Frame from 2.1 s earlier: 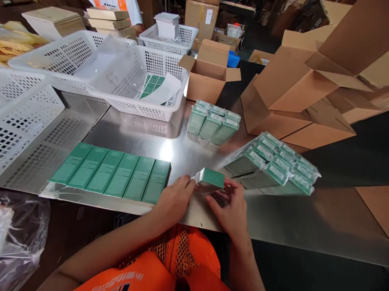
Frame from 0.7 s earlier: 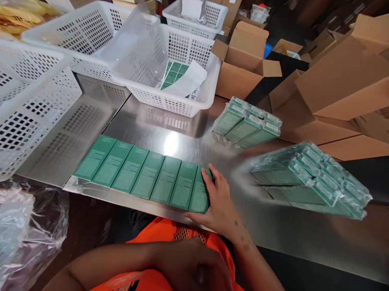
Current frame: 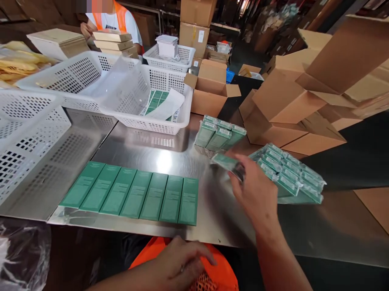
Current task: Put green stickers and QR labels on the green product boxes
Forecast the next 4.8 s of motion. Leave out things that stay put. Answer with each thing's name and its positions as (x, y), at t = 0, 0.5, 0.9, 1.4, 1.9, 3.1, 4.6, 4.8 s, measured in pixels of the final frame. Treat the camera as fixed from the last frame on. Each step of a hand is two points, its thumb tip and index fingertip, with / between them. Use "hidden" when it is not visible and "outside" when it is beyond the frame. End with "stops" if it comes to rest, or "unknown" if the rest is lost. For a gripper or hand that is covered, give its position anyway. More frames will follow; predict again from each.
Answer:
green product box: (230, 165) (231, 217) (253, 231) (255, 233) (251, 232) (260, 205) (210, 193) (210, 193)
green product box: hidden hidden hidden hidden hidden hidden (262, 170) (248, 185)
left hand: (205, 265)/(211, 262) (222, 221)/(223, 205) (236, 231)/(247, 224) (235, 242)/(239, 250) (233, 235)/(221, 230) (215, 249)/(215, 252) outside (211, 280)/(200, 277)
right hand: (231, 170)/(235, 158) (234, 231)/(245, 206) (241, 239)/(251, 224) (246, 238)/(245, 236) (243, 242)/(251, 247) (262, 204)/(252, 190) (246, 180)/(253, 165) (256, 193)/(253, 181)

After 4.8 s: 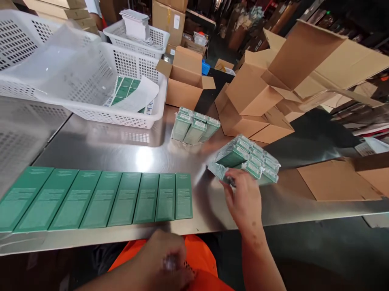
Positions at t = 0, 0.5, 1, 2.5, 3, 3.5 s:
green product box: (222, 174) (224, 208) (238, 216) (239, 222) (232, 224) (228, 211)
left hand: (190, 270)/(179, 270) (218, 213)/(222, 188) (230, 204)/(231, 207) (228, 217)/(237, 209) (220, 215)/(220, 218) (218, 196)/(216, 205)
right hand: (230, 180)/(227, 170) (229, 223)/(236, 200) (237, 208)/(236, 203) (235, 231)/(238, 225) (227, 235)/(222, 237) (229, 229)/(224, 228)

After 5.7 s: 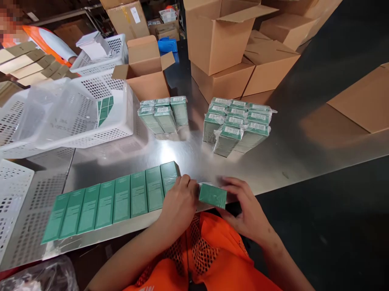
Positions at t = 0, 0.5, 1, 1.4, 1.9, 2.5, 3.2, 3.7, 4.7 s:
green product box: (213, 196) (220, 176) (184, 175) (184, 170) stops
green product box: (228, 140) (228, 140) (228, 140) (228, 140) (228, 170) (223, 182) (221, 193) (216, 186) (223, 193)
clear plastic wrap: hidden (236, 239) (192, 249) (157, 249) (173, 215) (209, 200) (212, 217) (209, 203) hidden
left hand: (189, 190)/(194, 193) (201, 265)/(195, 264) (182, 268)/(176, 265) (167, 250)/(173, 264) (175, 196)/(188, 189) (206, 190)/(220, 165) (221, 208)/(213, 209) (201, 189)/(204, 194) (209, 193)/(206, 199)
right hand: (218, 203)/(219, 188) (228, 162)/(224, 139) (177, 203)/(179, 164) (213, 153)/(216, 135) (243, 184)/(241, 181) (232, 190)/(227, 186) (227, 211)/(228, 201) (221, 195)/(223, 196) (220, 202)/(233, 206)

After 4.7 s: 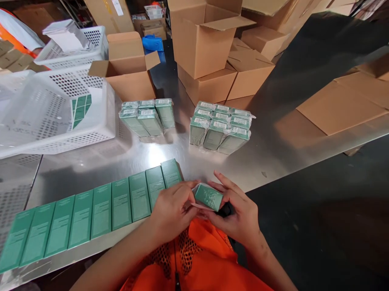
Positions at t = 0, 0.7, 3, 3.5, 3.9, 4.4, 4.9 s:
green product box: (139, 196) (139, 196) (133, 196) (158, 189) stops
green product box: (156, 184) (156, 184) (153, 188) (177, 183) stops
green product box: (172, 174) (172, 174) (165, 182) (193, 178) stops
green product box: (208, 197) (243, 189) (189, 173) (208, 172) stops
green product box: hidden hidden hidden (232, 140) (230, 149) (176, 177) (154, 184)
row of six green boxes: (71, 221) (71, 221) (78, 215) (94, 214) stops
clear plastic wrap: hidden (180, 203) outside (35, 266) (87, 238) (154, 202) (140, 197)
left hand: (195, 198)/(192, 205) (214, 223)/(207, 228) outside unknown
right hand: (206, 207)/(218, 209) (254, 189)/(253, 162) (183, 193)/(180, 168) (209, 183)/(212, 159) (237, 152)/(238, 151) (184, 201)/(190, 193) (159, 194)/(160, 169)

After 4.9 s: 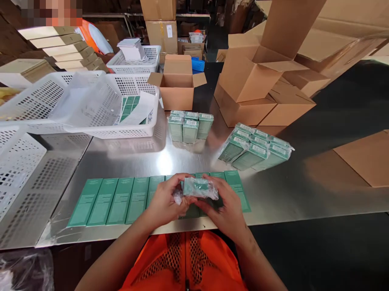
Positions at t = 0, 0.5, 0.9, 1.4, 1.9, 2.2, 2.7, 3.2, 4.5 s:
green product box: (198, 189) (194, 189) (200, 193) (309, 258) (257, 188) (250, 187) (252, 192) stops
green product box: hidden hidden hidden hidden hidden hidden (264, 156) (256, 178) (194, 200)
clear plastic wrap: (178, 197) (174, 198) (179, 204) (184, 211) (186, 249) (187, 275) (180, 266) (177, 213) (157, 182)
left hand: (197, 196)/(192, 182) (192, 195)/(191, 179) (183, 196)/(191, 183) (200, 239)/(208, 247) unknown
right hand: (198, 199)/(201, 176) (197, 196)/(198, 184) (190, 198)/(197, 176) (337, 255)/(309, 222) (253, 189)/(259, 181) (249, 188)/(254, 180) (252, 164)/(259, 149) (254, 195)/(269, 179) (193, 206)/(199, 202)

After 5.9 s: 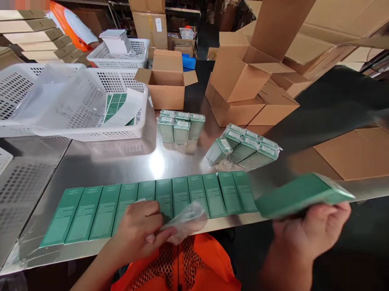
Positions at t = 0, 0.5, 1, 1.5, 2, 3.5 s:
green product box: (301, 196) (258, 191) stops
green product box: (218, 151) (218, 151) (217, 153) (179, 192) (165, 196) (177, 196)
clear plastic wrap: (182, 224) (158, 230) (161, 241) (153, 205) (134, 233) hidden
left hand: (169, 222)/(153, 236) (157, 223)/(160, 230) (174, 232)/(180, 229) (166, 200)/(170, 183) (149, 224)/(152, 221) (159, 205)/(163, 203)
right hand: (314, 196)/(313, 185) (259, 183)/(259, 179) (216, 158)/(223, 138) (183, 204)/(180, 189) (174, 207)/(161, 208) (173, 206)/(168, 188)

